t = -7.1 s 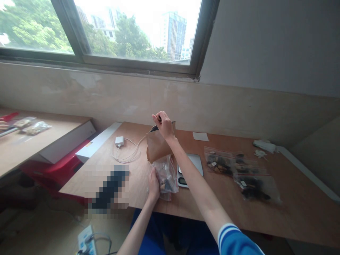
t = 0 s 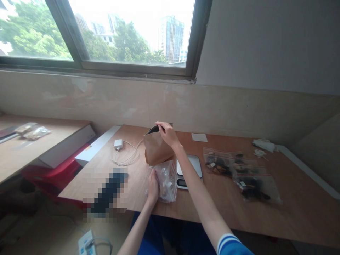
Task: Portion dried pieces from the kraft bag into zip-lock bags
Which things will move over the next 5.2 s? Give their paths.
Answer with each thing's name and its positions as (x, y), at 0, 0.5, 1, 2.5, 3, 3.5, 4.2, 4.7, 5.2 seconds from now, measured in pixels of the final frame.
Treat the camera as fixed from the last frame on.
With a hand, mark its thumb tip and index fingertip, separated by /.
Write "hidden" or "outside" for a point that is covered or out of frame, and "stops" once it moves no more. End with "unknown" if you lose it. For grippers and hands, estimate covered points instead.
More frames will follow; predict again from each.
small tan dried pieces: hidden hidden hidden hidden hidden hidden (170, 180) (189, 167) (180, 147)
right hand: (159, 126)/(154, 124) (182, 149)/(179, 152) (176, 178)/(172, 181) (164, 193)/(160, 191) (167, 194)/(161, 189) (164, 183)/(163, 183) (165, 179)/(165, 182) (191, 161)/(191, 168) (176, 144)/(181, 148)

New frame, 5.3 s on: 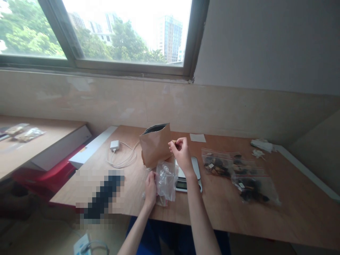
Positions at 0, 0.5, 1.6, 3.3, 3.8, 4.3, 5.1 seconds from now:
clear zip-lock bag: (166, 181) (166, 182) (166, 182) (168, 178) (187, 179) (182, 185) (174, 184)
small tan dried pieces: (176, 145) (158, 122) hidden hidden hidden hidden hidden
right hand: (171, 141)/(176, 142) (154, 122)/(154, 119) (152, 129)/(147, 126) (169, 174)/(172, 166) (189, 172)/(191, 163) (186, 176)/(185, 165) (177, 177)/(177, 181)

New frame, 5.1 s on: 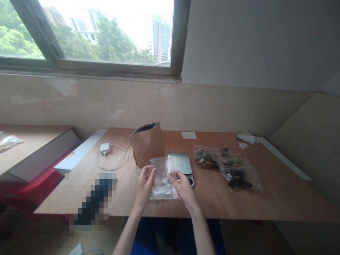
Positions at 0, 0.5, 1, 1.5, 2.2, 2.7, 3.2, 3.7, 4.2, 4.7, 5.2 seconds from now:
clear zip-lock bag: (163, 178) (151, 179) (151, 180) (148, 185) stops
zip-lock bag of dried slices: (207, 162) (207, 162) (207, 161) (200, 166) (160, 187) (167, 190) (168, 189) (168, 189) (171, 191) (176, 182) (157, 178)
left hand: (156, 168)/(155, 168) (144, 175)/(139, 167) (156, 185)/(156, 174) (153, 183)/(156, 177) (159, 177)/(161, 183) (166, 177)/(169, 187) (169, 178)/(168, 190) (168, 178)/(167, 191) (172, 182)/(170, 192) (153, 175)/(156, 187) (152, 170)/(162, 170)
right hand: (168, 173)/(169, 177) (205, 171)/(203, 171) (202, 163)/(204, 158) (200, 170)/(202, 166) (173, 188)/(163, 188) (166, 184)/(167, 190) (169, 181)/(169, 192) (169, 180)/(168, 191) (170, 185)/(172, 194) (191, 172)/(191, 183) (177, 173)/(174, 174)

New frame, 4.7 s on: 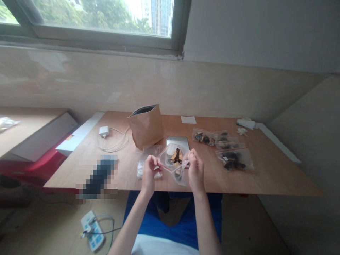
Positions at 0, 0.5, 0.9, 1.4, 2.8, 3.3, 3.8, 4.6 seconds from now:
zip-lock bag of dried slices: (175, 161) (157, 158) (154, 157) (158, 160) (159, 162) (155, 161) stops
handful of brown dried slices: hidden hidden hidden hidden hidden (155, 160) (156, 158) (162, 149)
left hand: (153, 156)/(156, 166) (151, 152)/(162, 152) (148, 153)/(154, 150) (151, 153)/(155, 151) (153, 156)/(156, 154) (149, 155)/(153, 153) stops
right hand: (190, 153)/(190, 163) (176, 153)/(173, 155) (152, 155)/(150, 147) (154, 154)/(151, 150) unknown

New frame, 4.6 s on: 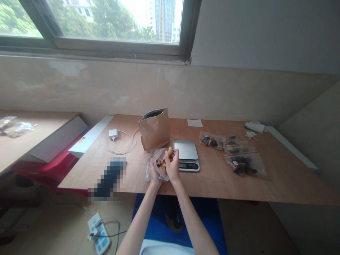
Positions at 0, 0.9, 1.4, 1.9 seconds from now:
handful of brown dried slices: (170, 152) (158, 104) (157, 106) (156, 107)
right hand: (166, 151)/(169, 153) (155, 102)/(157, 102) (152, 106)/(155, 107) (151, 107)/(154, 110)

